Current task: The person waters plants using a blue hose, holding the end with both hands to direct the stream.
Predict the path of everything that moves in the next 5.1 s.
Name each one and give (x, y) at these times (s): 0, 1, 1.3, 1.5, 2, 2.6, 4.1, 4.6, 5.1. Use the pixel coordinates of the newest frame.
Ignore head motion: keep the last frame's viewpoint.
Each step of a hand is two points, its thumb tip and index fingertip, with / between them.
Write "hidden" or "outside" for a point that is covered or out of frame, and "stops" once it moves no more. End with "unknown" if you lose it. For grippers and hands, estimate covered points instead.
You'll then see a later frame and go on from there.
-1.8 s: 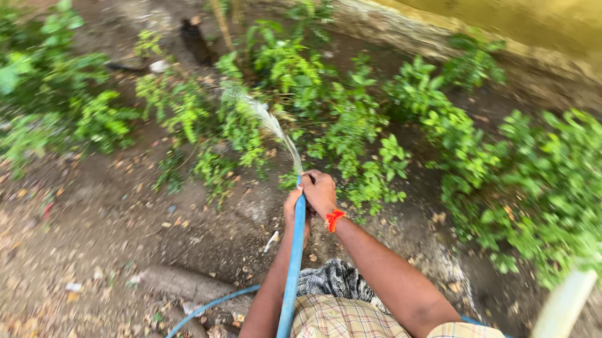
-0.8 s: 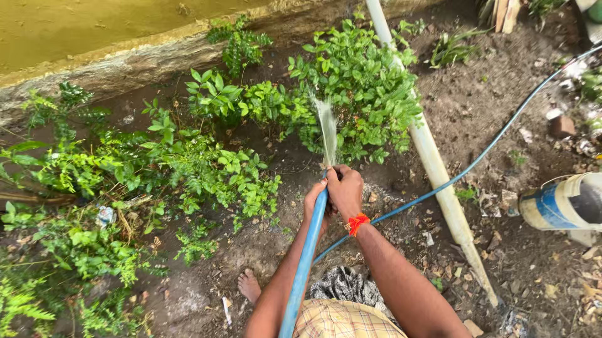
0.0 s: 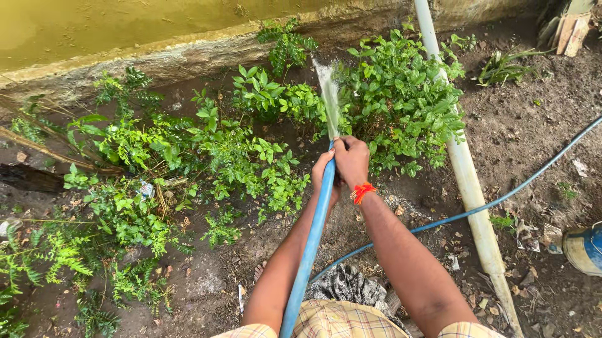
blue garden hose: (313, 237) (281, 244) (276, 245) (276, 244) (286, 244) (301, 238) (258, 246) (216, 244) (163, 256)
left hand: (329, 151)/(336, 158) (278, 162)/(286, 169) (270, 162)/(280, 166) (271, 163)/(281, 166) (292, 162)/(301, 168) (317, 156)/(327, 164) (241, 166)/(252, 173) (200, 168)/(214, 174) (144, 180)/(157, 183)
right hand: (339, 140)/(338, 141) (284, 149)/(286, 149) (275, 148)/(277, 148) (276, 148)/(278, 147) (297, 148)/(300, 148) (327, 140)/(327, 142) (241, 148)/(244, 150) (197, 149)/(201, 152) (133, 162)/(140, 164)

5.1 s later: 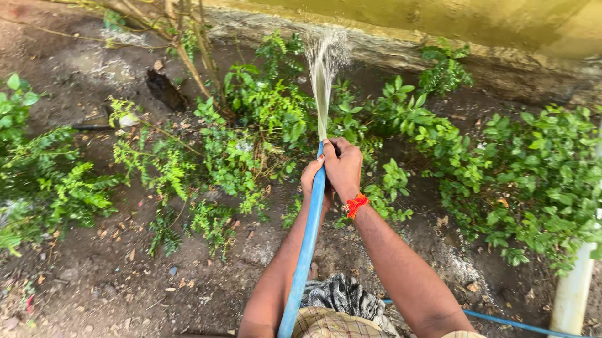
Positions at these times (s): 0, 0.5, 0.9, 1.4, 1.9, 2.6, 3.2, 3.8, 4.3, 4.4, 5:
blue garden hose: (309, 237) (281, 245) (276, 251) (273, 254) (269, 238) (346, 205) (365, 213) (343, 223) (329, 228) (326, 229) (311, 229)
left hand: (317, 158)/(326, 166) (283, 166)/(294, 169) (268, 173)/(277, 178) (250, 175)/(260, 177) (248, 191)/(256, 189) (352, 157)/(359, 162) (385, 155)/(392, 162) (356, 162)/(364, 170) (340, 163)/(348, 170) (335, 164)/(342, 172) (313, 162)/(320, 169)
right hand: (327, 142)/(326, 144) (288, 151)/(289, 150) (270, 156)/(271, 157) (250, 159)/(250, 159) (247, 174)/(247, 174) (367, 141)/(365, 141) (401, 142)/(399, 144) (367, 149)/(365, 154) (350, 150)/(348, 153) (346, 150)/(345, 153) (321, 149)/(321, 150)

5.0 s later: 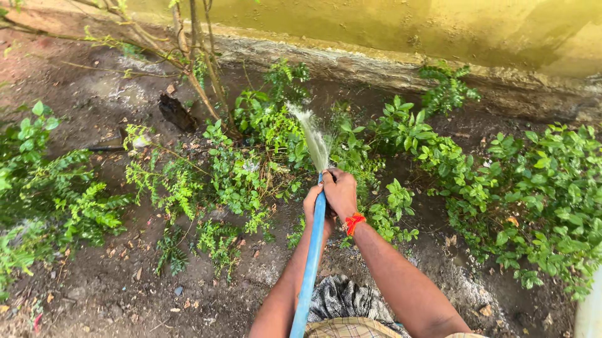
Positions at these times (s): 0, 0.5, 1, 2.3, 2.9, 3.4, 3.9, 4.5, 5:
blue garden hose: (313, 253) (306, 257) (301, 258) (313, 275) (310, 293) (286, 302) (262, 306) (254, 309) (285, 293)
left hand: (318, 185)/(325, 192) (308, 176)/(314, 180) (295, 170)/(305, 179) (290, 199)/(297, 198) (292, 208)/(301, 212) (268, 219)/(278, 223) (243, 229)/(253, 236) (241, 229)/(252, 240) (293, 214)/(299, 229)
right hand: (325, 172)/(326, 172) (313, 162)/(313, 164) (300, 159)/(298, 160) (290, 188)/(284, 187) (294, 198)/(290, 197) (269, 208)/(268, 208) (241, 219)/(242, 225) (241, 223)/(241, 223) (296, 206)/(294, 210)

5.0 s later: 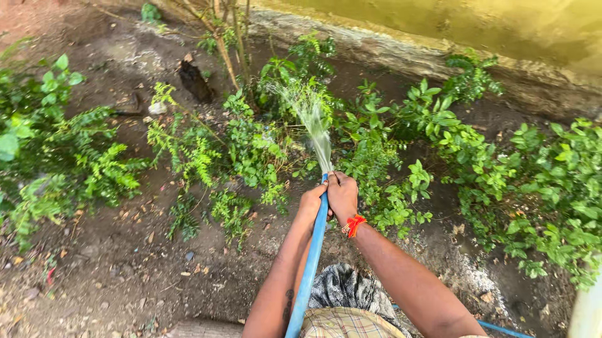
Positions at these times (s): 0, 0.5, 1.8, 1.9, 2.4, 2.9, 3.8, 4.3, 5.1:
blue garden hose: (313, 255) (333, 252) (356, 248) (359, 249) (353, 248) (329, 243) (334, 240) (324, 243) (326, 243)
left hand: (324, 182)/(329, 197) (351, 182)/(356, 196) (386, 175)/(390, 187) (393, 176)/(396, 189) (380, 174)/(388, 183) (340, 162)/(347, 171) (343, 158)/(351, 166) (329, 162)/(337, 168) (334, 161)/(343, 168)
right hand: (331, 172)/(328, 177) (361, 173)/(357, 177) (402, 165)/(398, 164) (408, 168)/(403, 167) (396, 165)/(392, 164) (351, 151)/(347, 150) (354, 146)/(349, 147) (338, 151)/(334, 152) (345, 149)/(340, 149)

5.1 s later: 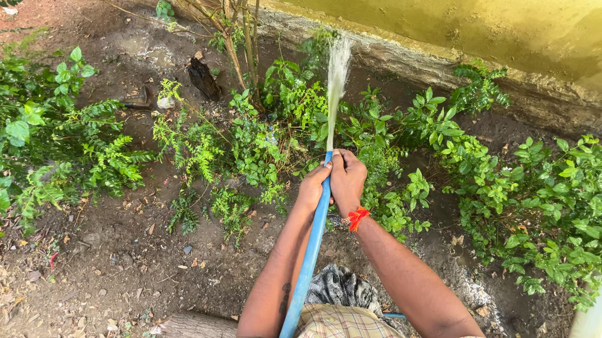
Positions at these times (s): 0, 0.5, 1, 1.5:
blue garden hose: (313, 244) (302, 249) (294, 255) (287, 258)
left hand: (327, 164)/(336, 172) (309, 174)/(315, 183) (298, 179)/(306, 188) (288, 181)/(295, 189)
right hand: (337, 152)/(333, 152) (317, 161)/(315, 164) (305, 169)/(304, 170) (293, 169)/(293, 168)

